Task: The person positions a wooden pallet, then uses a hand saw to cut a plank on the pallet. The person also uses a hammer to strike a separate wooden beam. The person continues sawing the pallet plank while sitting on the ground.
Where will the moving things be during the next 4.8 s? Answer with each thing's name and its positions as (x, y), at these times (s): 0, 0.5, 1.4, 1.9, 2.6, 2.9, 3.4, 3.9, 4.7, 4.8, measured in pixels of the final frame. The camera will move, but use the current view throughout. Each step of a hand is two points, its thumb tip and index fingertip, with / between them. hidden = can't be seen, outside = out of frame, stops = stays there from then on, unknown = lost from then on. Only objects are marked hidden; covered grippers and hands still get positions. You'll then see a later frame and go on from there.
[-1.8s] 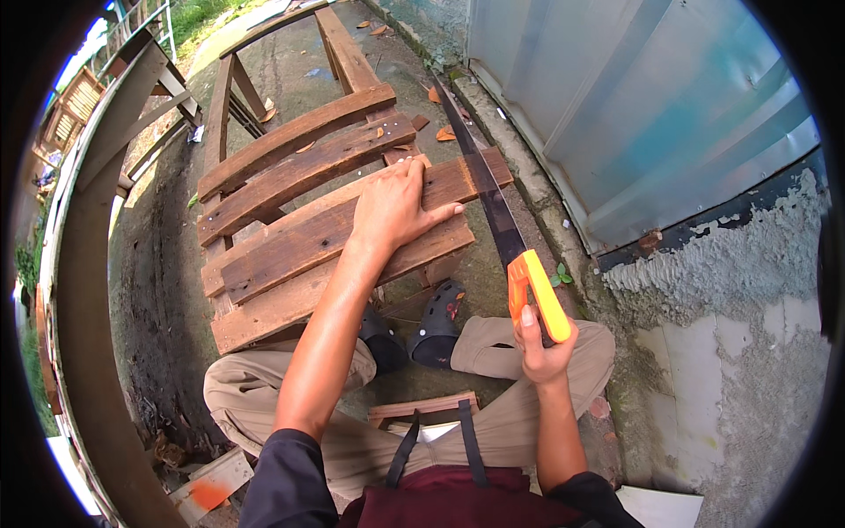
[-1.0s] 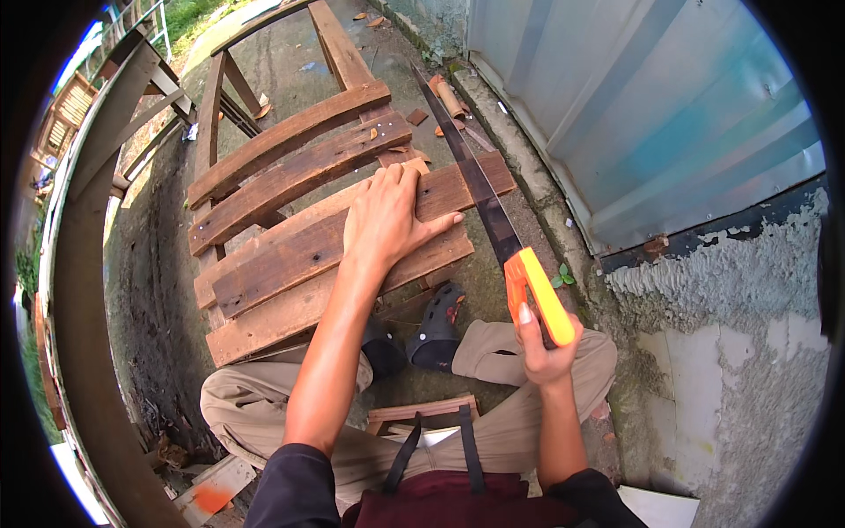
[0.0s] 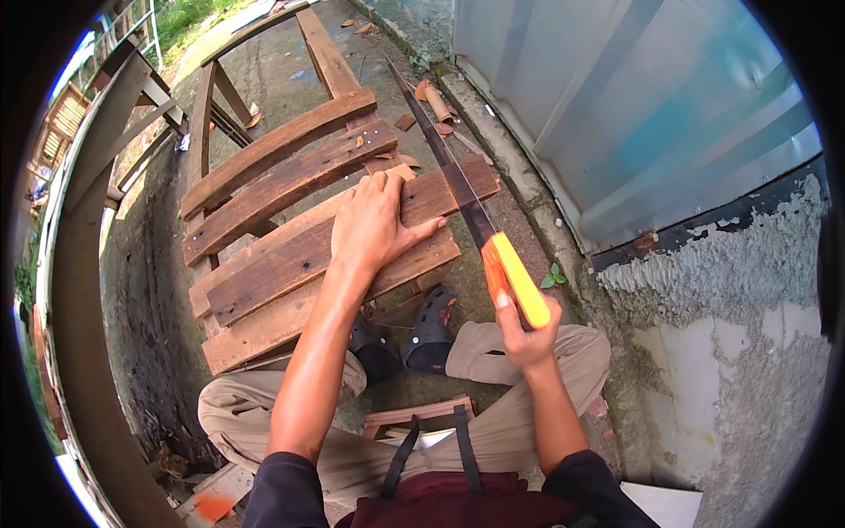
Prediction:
hand saw with orange and yellow handle: (477, 220) (494, 254) (471, 195) (482, 220) (473, 214) (490, 252) (476, 228) (490, 269) (477, 207) (496, 249)
right hand: (503, 307)/(501, 307) (517, 342)/(515, 338) (498, 280)/(498, 297) (506, 303)/(504, 306) (493, 292)/(495, 294) (514, 337)/(513, 326) (501, 307)/(499, 311) (521, 367)/(519, 355) (503, 291)/(504, 297) (523, 348)/(522, 348)

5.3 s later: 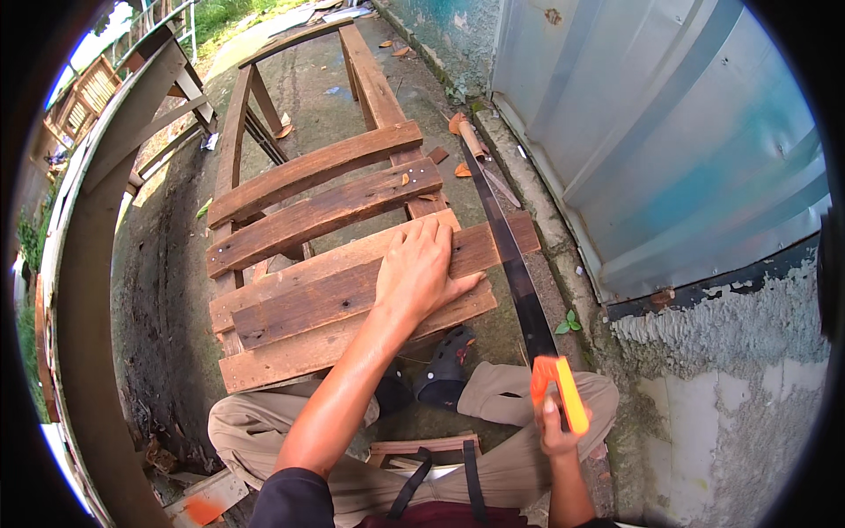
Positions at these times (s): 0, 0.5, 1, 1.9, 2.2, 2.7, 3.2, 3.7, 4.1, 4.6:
hand saw with orange and yellow handle: (527, 304) (526, 309) (533, 312) (519, 274) (529, 323) (531, 318) (532, 315) (529, 323) stops
right hand: (541, 396)/(539, 393) (540, 394)/(537, 395) (544, 402)/(541, 404) (531, 349)/(532, 355) (545, 419)/(545, 408) (548, 400)/(544, 400) (547, 395)/(542, 387) (544, 411)/(544, 397) (555, 421)/(552, 430) (542, 408)/(541, 392)

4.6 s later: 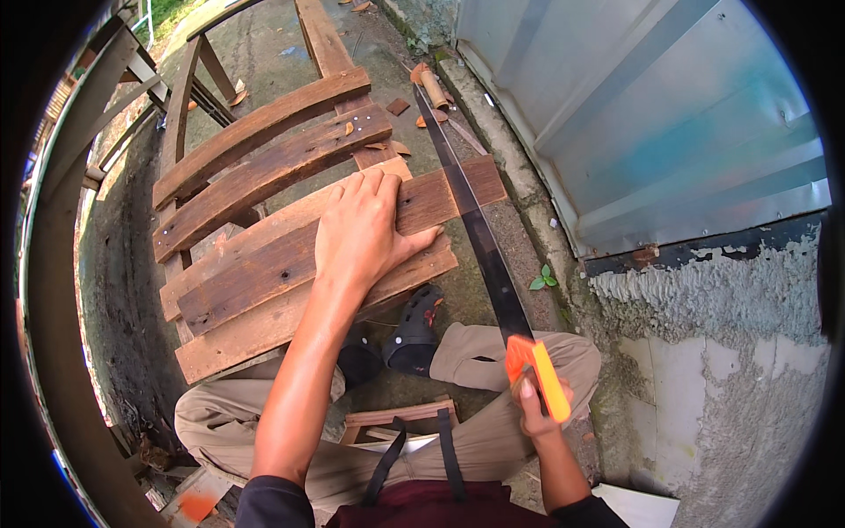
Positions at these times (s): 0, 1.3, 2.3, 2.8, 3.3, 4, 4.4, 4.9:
hand saw with orange and yellow handle: (499, 282) (499, 243) (486, 228) (497, 266) (488, 216) (484, 210) (474, 209) (495, 282)
right hand: (517, 377)/(515, 358) (518, 327)/(517, 339) (491, 300)/(495, 319) (506, 357)/(508, 367) (490, 292)/(494, 281) (490, 300)/(507, 267) (480, 284)/(494, 270) (516, 361)/(512, 359)

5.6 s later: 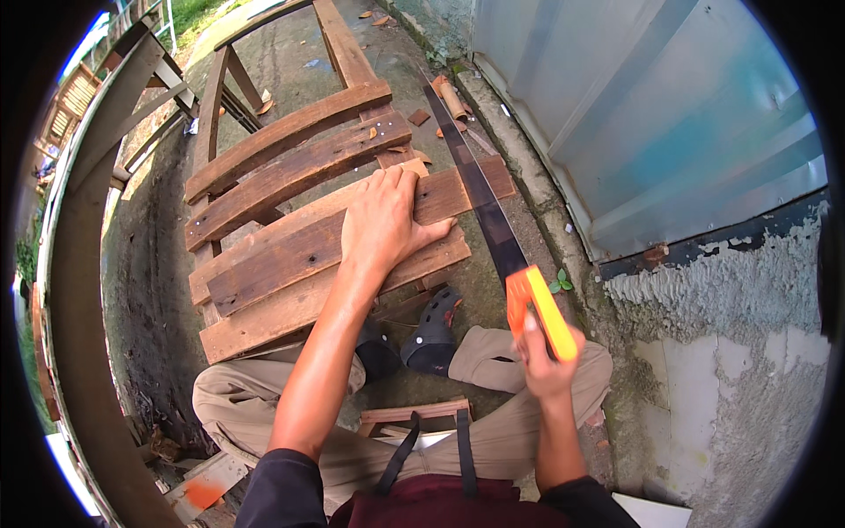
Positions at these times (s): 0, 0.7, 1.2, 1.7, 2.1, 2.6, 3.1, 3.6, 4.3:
hand saw with orange and yellow handle: (504, 247) (488, 216) (487, 232) (494, 235) (492, 227) (492, 221) (490, 214) (487, 211) (500, 285)
right hand: (525, 322)/(518, 327) (507, 285)/(505, 296) (513, 307)/(511, 316) (512, 308)/(510, 317) (510, 304)/(510, 317) (508, 298)/(507, 306) (504, 287)/(503, 300) (502, 283)/(502, 299) (522, 370)/(520, 366)

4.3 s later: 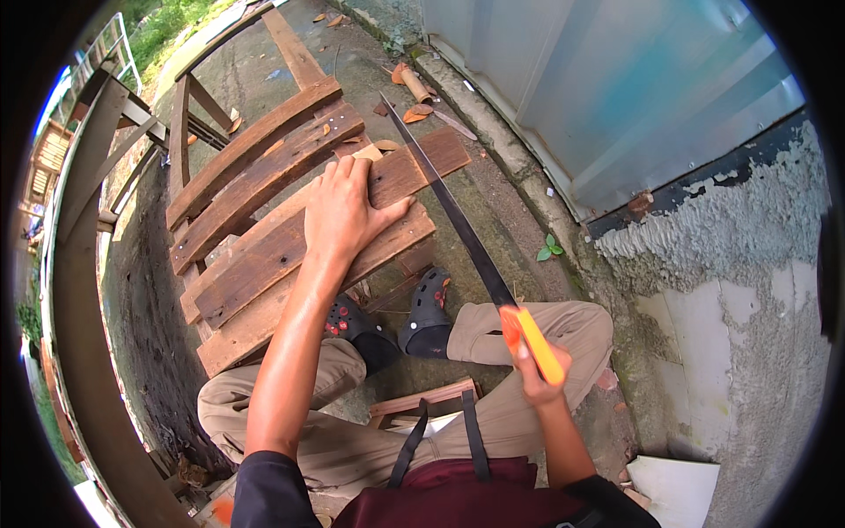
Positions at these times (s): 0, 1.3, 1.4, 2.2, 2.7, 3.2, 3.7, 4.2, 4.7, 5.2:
hand saw with orange and yellow handle: (481, 259) (465, 196) (466, 210) (471, 209) (465, 204) (459, 199) (458, 211) (464, 229) (470, 220) (479, 231)
right hand: (515, 343)/(513, 339) (488, 261)/(491, 283) (490, 278)/(494, 298) (500, 283)/(497, 291) (489, 272)/(492, 286) (486, 271)/(491, 285) (490, 283)/(490, 291) (497, 312)/(495, 314) (502, 302)/(500, 305) (507, 306)/(509, 313)

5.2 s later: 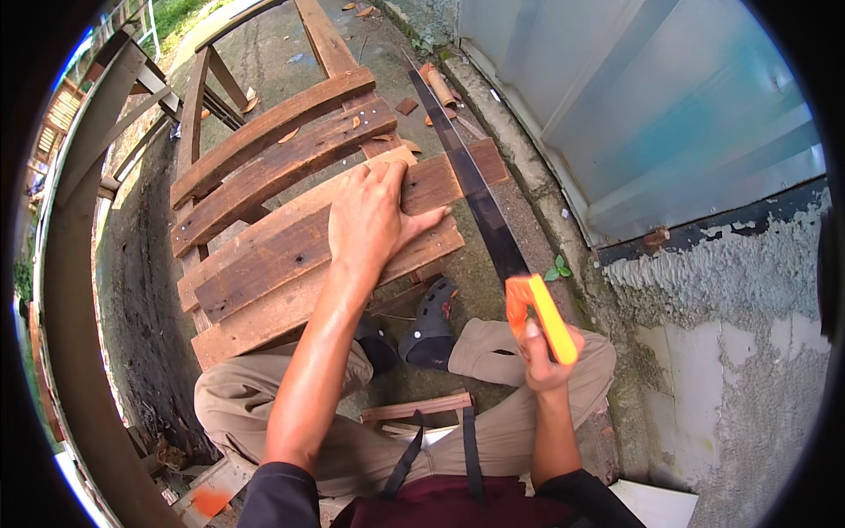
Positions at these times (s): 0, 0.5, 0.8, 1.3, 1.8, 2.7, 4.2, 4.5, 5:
hand saw with orange and yellow handle: (502, 248) (492, 213) (481, 224) (487, 202) (498, 226) (487, 205) (512, 253) (494, 216) (492, 205)
left hand: (435, 211)/(399, 170) (439, 212)/(403, 172) (437, 209)/(403, 168) (437, 212)/(401, 171) (443, 208)/(406, 166) (444, 204)/(403, 163) (463, 228)/(400, 160) (458, 241)/(402, 151) (414, 215)/(367, 170)
right hand: (522, 328)/(522, 335) (513, 284)/(518, 292) (479, 314)/(491, 303) (497, 272)/(497, 278) (510, 294)/(510, 303) (503, 280)/(500, 281) (540, 350)/(534, 347) (517, 297)/(518, 314) (516, 283)/(511, 291)

